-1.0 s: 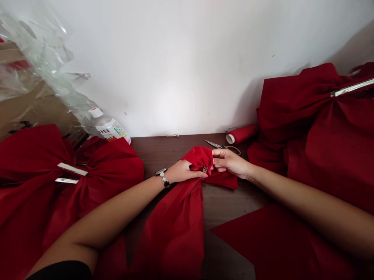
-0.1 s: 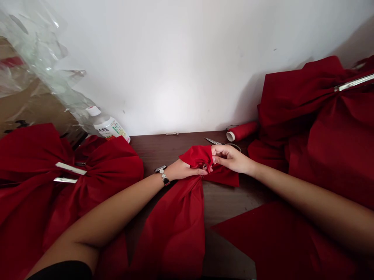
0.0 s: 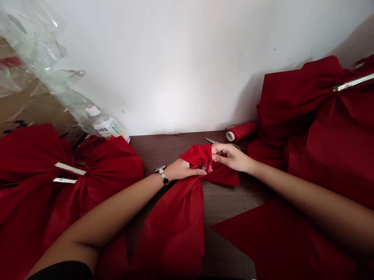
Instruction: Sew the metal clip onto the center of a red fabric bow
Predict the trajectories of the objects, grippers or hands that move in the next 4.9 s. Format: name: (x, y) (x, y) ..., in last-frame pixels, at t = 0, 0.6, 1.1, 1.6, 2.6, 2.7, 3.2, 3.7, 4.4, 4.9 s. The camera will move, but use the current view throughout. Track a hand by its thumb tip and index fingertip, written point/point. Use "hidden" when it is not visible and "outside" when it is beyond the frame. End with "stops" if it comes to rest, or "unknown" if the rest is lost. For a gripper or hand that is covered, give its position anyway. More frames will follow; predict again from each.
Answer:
sewing needle with red thread: (212, 159) (212, 158) (212, 158) (211, 161) hidden hidden hidden (210, 172) (218, 167) (226, 151)
left hand: (207, 174)/(211, 170) (207, 173)/(210, 172) (208, 173)/(210, 172) (207, 171)/(209, 168) (205, 163)/(203, 152) (205, 163)/(202, 149) (208, 165)/(204, 150) (208, 165)/(202, 151) (204, 161)/(196, 152) (206, 164)/(199, 155)
right hand: (210, 159)/(215, 161) (210, 158)/(217, 161) (210, 157)/(216, 160) (209, 162)/(213, 161) (209, 156)/(204, 155) (211, 153)/(207, 151) (205, 163)/(202, 164) (267, 143)/(267, 135) (216, 171)/(212, 173) (218, 143)/(219, 153)

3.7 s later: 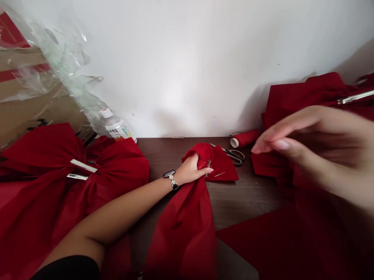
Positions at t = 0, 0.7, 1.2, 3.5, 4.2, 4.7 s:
sewing needle with red thread: (220, 174) (224, 172) (233, 157) (256, 183) (207, 170) (205, 170)
left hand: (213, 169)/(207, 156) (209, 165)/(201, 156) (211, 168)/(204, 160) (209, 165)/(202, 157) (205, 166)/(199, 161) (203, 168)/(197, 169)
right hand: (276, 149)/(276, 142) (221, 176)/(217, 178) (225, 148)/(225, 158) (274, 182)/(266, 182) (203, 173)/(208, 177) (203, 170)/(207, 177)

